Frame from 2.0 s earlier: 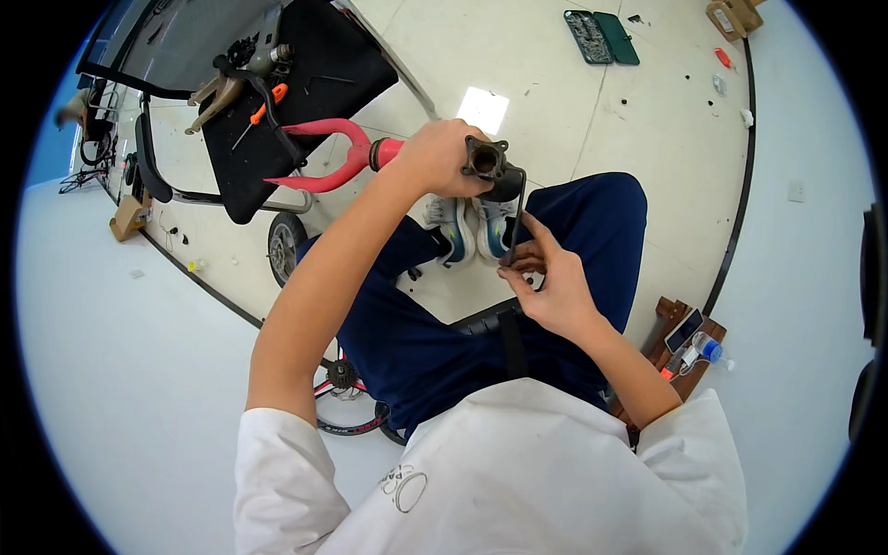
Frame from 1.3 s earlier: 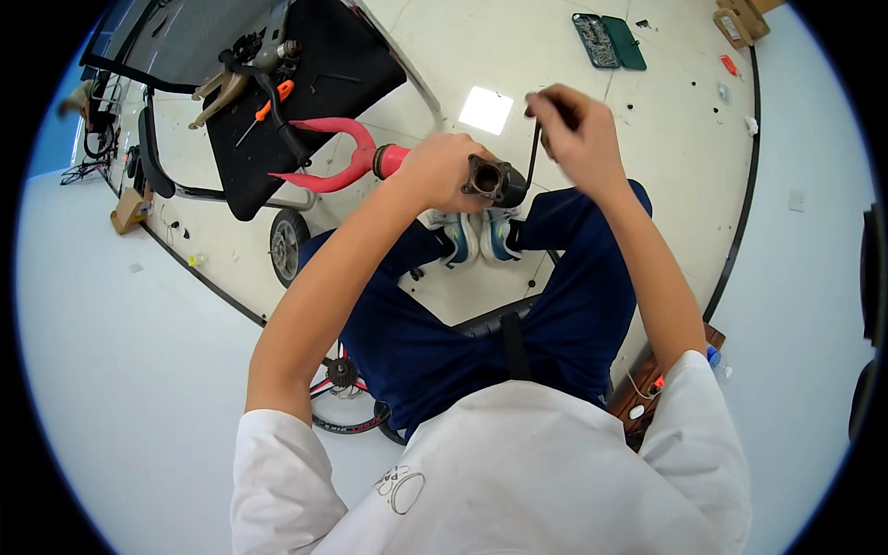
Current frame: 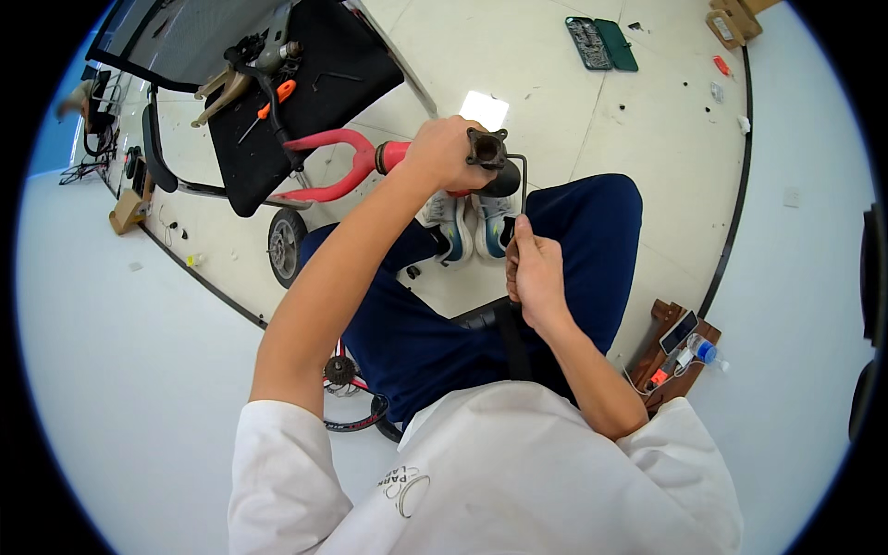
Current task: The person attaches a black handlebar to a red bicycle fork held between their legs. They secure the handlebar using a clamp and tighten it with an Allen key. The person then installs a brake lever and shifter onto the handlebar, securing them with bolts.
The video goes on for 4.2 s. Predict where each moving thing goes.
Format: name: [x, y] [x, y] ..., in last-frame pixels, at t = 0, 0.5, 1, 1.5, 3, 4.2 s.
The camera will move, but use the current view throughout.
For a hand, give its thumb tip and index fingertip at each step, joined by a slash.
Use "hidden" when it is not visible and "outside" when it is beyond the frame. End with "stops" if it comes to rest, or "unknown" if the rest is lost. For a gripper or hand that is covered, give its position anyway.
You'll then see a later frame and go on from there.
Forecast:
red bicycle fork and frame: [390, 157] [391, 151] [395, 159] [397, 152] [405, 169] [440, 203]
black Allen key: [524, 194] [520, 206] [527, 210] [522, 197] [527, 125] hidden
left hand: [487, 174]/[478, 156] [486, 182]/[487, 159] [477, 200]/[490, 173] [470, 205]/[488, 177] [501, 161]/[488, 151] [523, 209]/[520, 199]
right hand: [521, 215]/[515, 263] [517, 234]/[530, 207] [517, 279]/[526, 267] [496, 279]/[518, 264] [517, 92]/[501, 97] [552, 138]/[553, 150]

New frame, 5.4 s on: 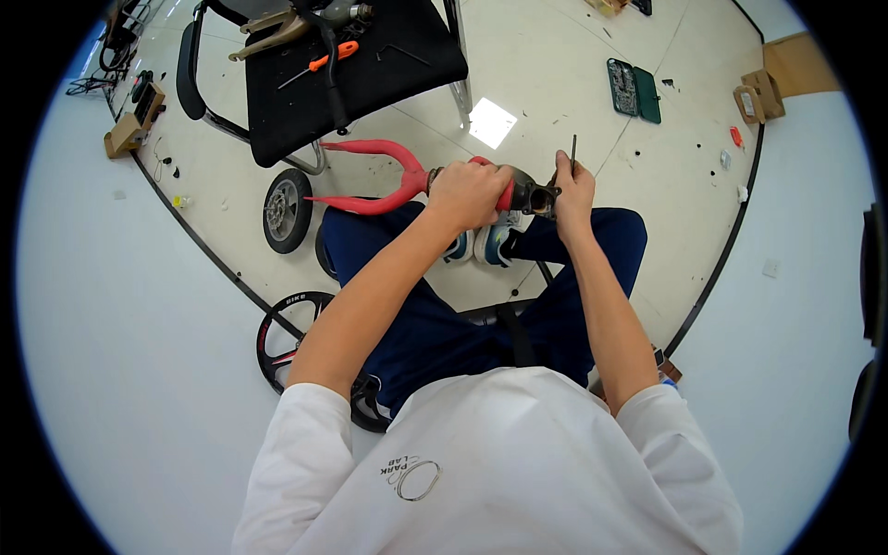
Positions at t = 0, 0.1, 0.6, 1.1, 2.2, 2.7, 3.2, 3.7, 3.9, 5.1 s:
red bicycle fork and frame: [438, 182] [444, 181] [461, 173] [477, 167] [435, 143] [435, 143] [428, 153] [433, 171] [443, 169] [485, 167]
black Allen key: [573, 161] [578, 159] [588, 173] [594, 153] [564, 163] [556, 177] [558, 162] [613, 163] [590, 156] [578, 154]
left hand: [489, 204]/[498, 179] [493, 204]/[502, 180] [508, 197]/[516, 182] [525, 191]/[529, 173] [474, 174]/[497, 147] [472, 182]/[479, 153] [477, 179]/[483, 155] [491, 194]/[497, 172] [495, 194]/[504, 171] [444, 196]/[421, 197]
right hand: [559, 150]/[552, 175] [565, 156]/[565, 170] [552, 219]/[562, 189] [559, 200]/[570, 178] [539, 168]/[551, 151] [528, 171]/[539, 169] [583, 160]/[554, 165] [613, 158]/[603, 172] [590, 148]/[581, 168] [551, 168]/[560, 171]

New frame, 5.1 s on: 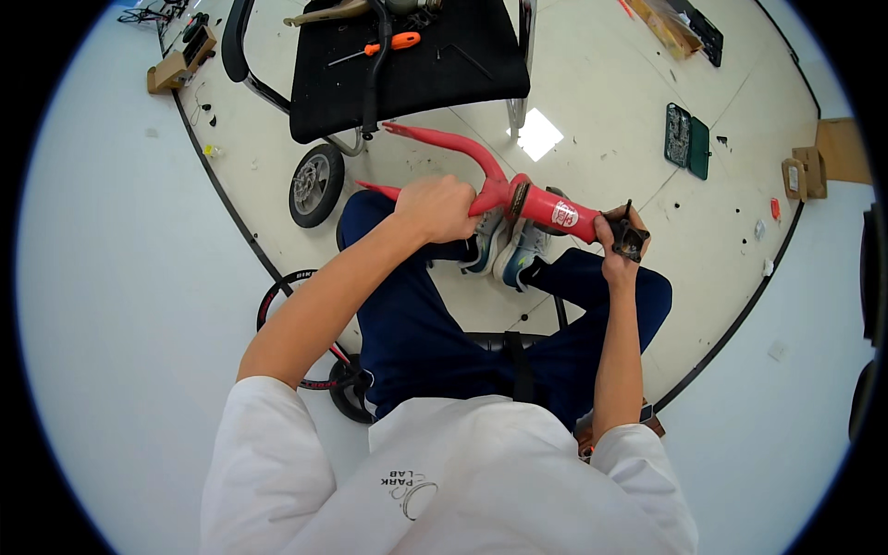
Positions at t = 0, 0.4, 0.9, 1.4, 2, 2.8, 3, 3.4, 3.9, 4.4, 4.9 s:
red bicycle fork and frame: [527, 200] [538, 209] [565, 193] [520, 259] [520, 271] [499, 161] [499, 154] [504, 156] [498, 149] [495, 133] [496, 121]
black Allen key: [626, 215] [638, 210] [652, 199] [564, 88] [444, 35] [463, 43] stops
black handlebar: [383, 31] [383, 31] [383, 31] [383, 31] [383, 31] [414, 7] [566, 24] [616, 149] [608, 158] [602, 150] [595, 145]
left hand: [479, 220]/[456, 215] [480, 225]/[466, 223] [507, 203]/[488, 195] [463, 237]/[454, 226] [463, 264]/[452, 259] [460, 193]/[450, 198] [457, 186]/[447, 188] [461, 180]/[449, 182] [458, 174]/[441, 173] [465, 156]/[446, 152] [476, 139]/[456, 114]
right hand: [594, 218]/[602, 222] [606, 219]/[613, 219] [627, 211]/[643, 197] [572, 101]/[578, 109] [451, 65]/[461, 44] outside outside/[553, 10] [600, 108]/[601, 115] [599, 112]/[592, 118] [585, 102]/[596, 103] [581, 94]/[595, 98]

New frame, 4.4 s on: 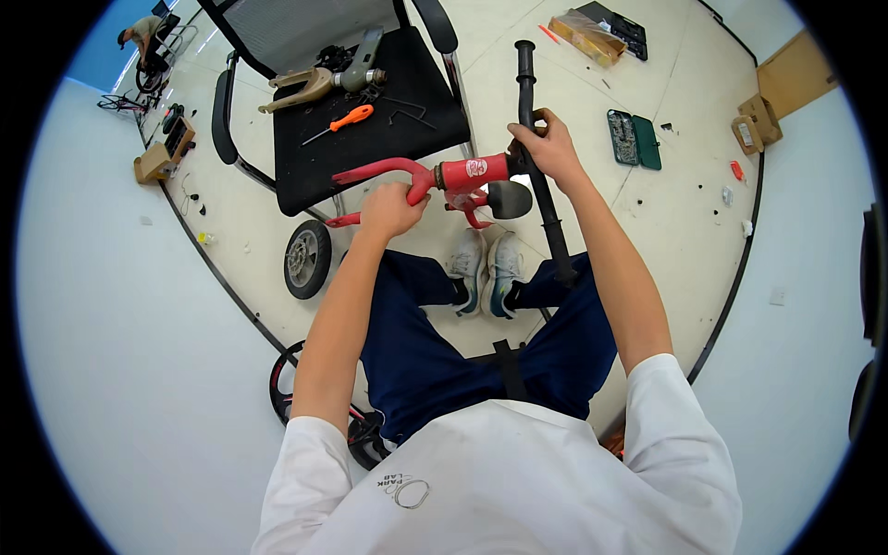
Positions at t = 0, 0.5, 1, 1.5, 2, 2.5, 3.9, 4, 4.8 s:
red bicycle fork and frame: [448, 175] [444, 163] [445, 143] [449, 122] [441, 125] [443, 124] [442, 129] [442, 129] [436, 138]
black handlebar: [531, 160] [526, 158] [505, 160] [493, 148] [477, 156] [473, 157] [480, 164] [480, 164] [472, 187]
left hand: [427, 199]/[411, 200] [430, 180]/[408, 163] [496, 215]/[485, 201] [462, 203]/[456, 201] [442, 202]/[428, 208] [435, 199]/[423, 201] [489, 186]/[469, 168] [489, 183]/[469, 169] [485, 196]/[465, 184]
right hand: [509, 126]/[522, 124] [506, 121]/[521, 121] [503, 134]/[509, 142] [558, 122]/[563, 101] [527, 149]/[536, 139] [529, 153]/[538, 145] [531, 158]/[538, 150] [526, 162]/[535, 153] [529, 186]/[530, 171]

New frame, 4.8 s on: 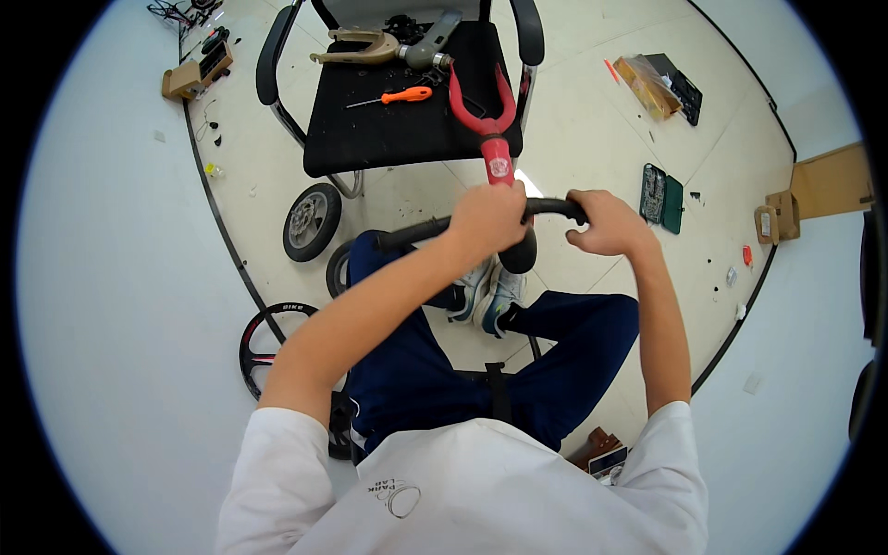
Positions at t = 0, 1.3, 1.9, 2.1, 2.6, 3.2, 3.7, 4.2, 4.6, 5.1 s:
red bicycle fork and frame: [495, 147] [523, 220] [521, 194] [522, 196] [510, 181] [491, 146] [482, 149] [490, 149] stops
black handlebar: [516, 208] [536, 317] [517, 296] [518, 296] [531, 272] [526, 208] [508, 208] [516, 207] stops
black handlebar clamp plate: hidden hidden [442, 78] [457, 76] [468, 49] [547, 196] [523, 204] [522, 205] [525, 210] [534, 207]
left hand: [525, 220]/[510, 202] [544, 324]/[547, 295] [555, 272]/[553, 265] [554, 272]/[551, 265] [558, 267]/[548, 237] [528, 225]/[517, 201] [521, 228]/[501, 196] [532, 237]/[509, 216] [527, 230]/[516, 205] [531, 221]/[525, 196]
right hand: [572, 225]/[576, 210] [490, 92]/[498, 87] [442, 75]/[453, 70] [453, 77]/[472, 67] [462, 50]/[464, 40] [545, 213]/[551, 182] [528, 211]/[522, 190] [532, 224]/[521, 191] [544, 224]/[525, 196] [550, 229]/[530, 195]

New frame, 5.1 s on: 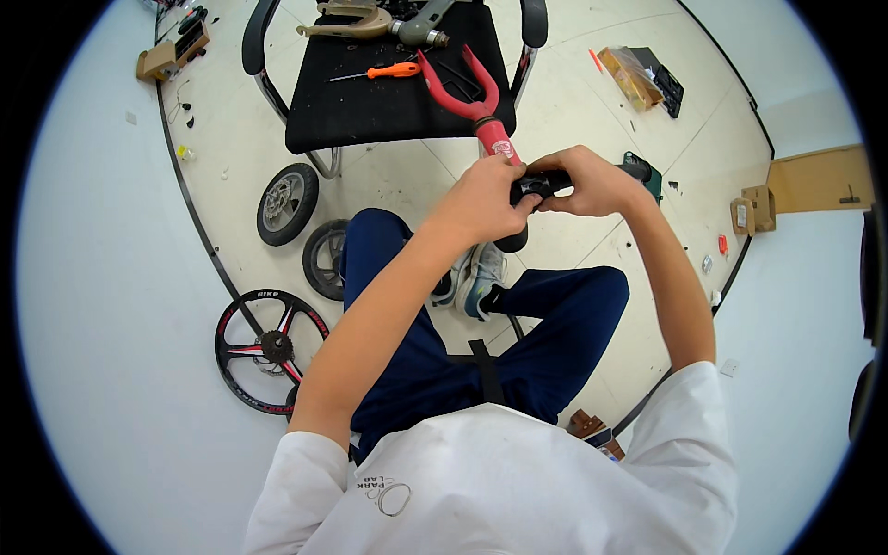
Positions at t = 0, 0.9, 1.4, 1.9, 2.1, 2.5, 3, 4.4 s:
black handlebar: [516, 191] [495, 179] [493, 180] [505, 179] [510, 181] stops
black handlebar clamp plate: [531, 187] [499, 185] [498, 183] [542, 157] [546, 165] [532, 178] [524, 186] [515, 192]
left hand: [529, 201]/[522, 176] [494, 196]/[497, 167] [500, 206]/[488, 171] [509, 204]/[500, 174] [520, 206]/[510, 175] [524, 207]/[513, 179] [528, 209]/[520, 170] [514, 206]/[492, 186]
right hand: [547, 210]/[527, 175] [526, 193]/[509, 158] [518, 199]/[502, 159] [546, 173]/[557, 146] [530, 183]/[548, 159] [551, 184]/[539, 160] [549, 188]/[529, 164] [559, 186]/[544, 170]

